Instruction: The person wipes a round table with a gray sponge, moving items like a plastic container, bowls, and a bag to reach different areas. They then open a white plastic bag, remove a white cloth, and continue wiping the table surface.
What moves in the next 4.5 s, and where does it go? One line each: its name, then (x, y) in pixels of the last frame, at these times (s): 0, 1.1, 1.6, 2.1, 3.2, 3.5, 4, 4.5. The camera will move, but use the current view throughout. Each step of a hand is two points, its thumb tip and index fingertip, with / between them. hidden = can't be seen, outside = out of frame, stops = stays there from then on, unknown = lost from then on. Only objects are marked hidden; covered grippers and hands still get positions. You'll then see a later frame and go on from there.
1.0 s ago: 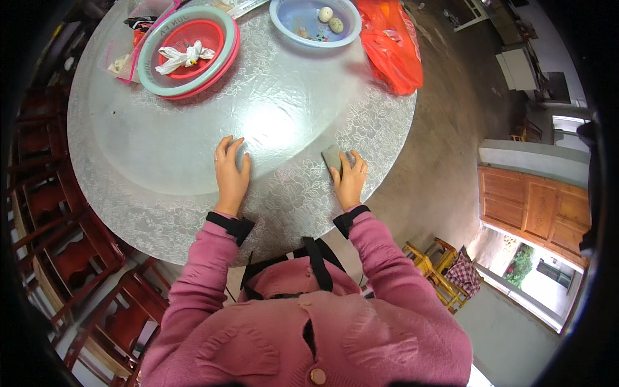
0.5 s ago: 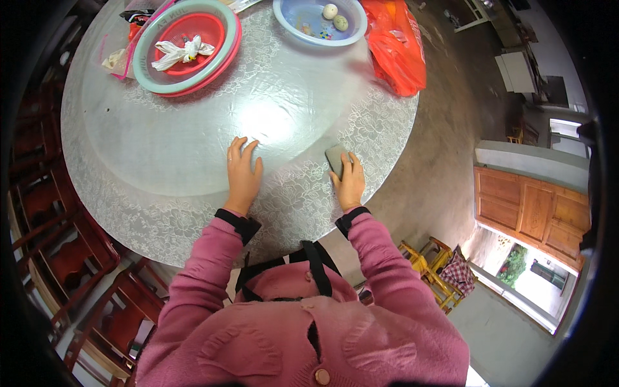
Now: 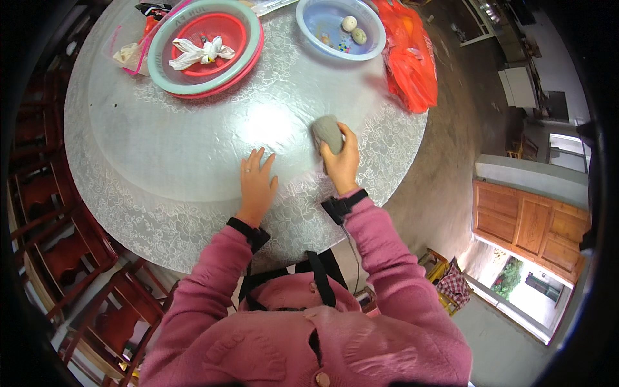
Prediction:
gray sponge: (327, 133) (296, 99) (327, 79) (294, 64) (277, 72) (289, 93) (334, 83) (356, 85)
left hand: (273, 177)/(273, 155) (284, 181)/(265, 148) (282, 164)/(263, 131) (287, 150)/(270, 111) (287, 151)/(270, 110) (284, 152)/(268, 109) (296, 109)/(280, 96) (322, 51)/(315, 56)
right hand: (325, 143)/(339, 125) (304, 114)/(295, 99) (332, 97)/(332, 73) (299, 87)/(293, 59) (299, 86)/(273, 75) (306, 106)/(285, 95) (348, 100)/(334, 79) (362, 102)/(358, 77)

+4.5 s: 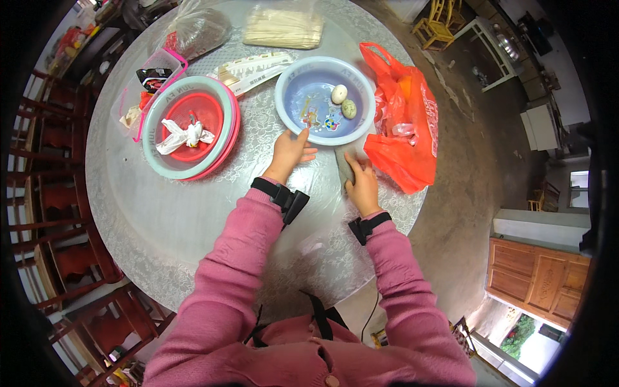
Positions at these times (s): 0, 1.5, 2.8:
gray sponge: (345, 164) (347, 183) (286, 181)
blue plastic bowl with eggs: (325, 101) (275, 198) (211, 232)
left hand: (306, 130)/(303, 133) (254, 230)/(258, 225) (218, 233)/(191, 216)
right hand: (352, 181)/(347, 154) (347, 200)/(349, 173) (293, 195)/(284, 172)

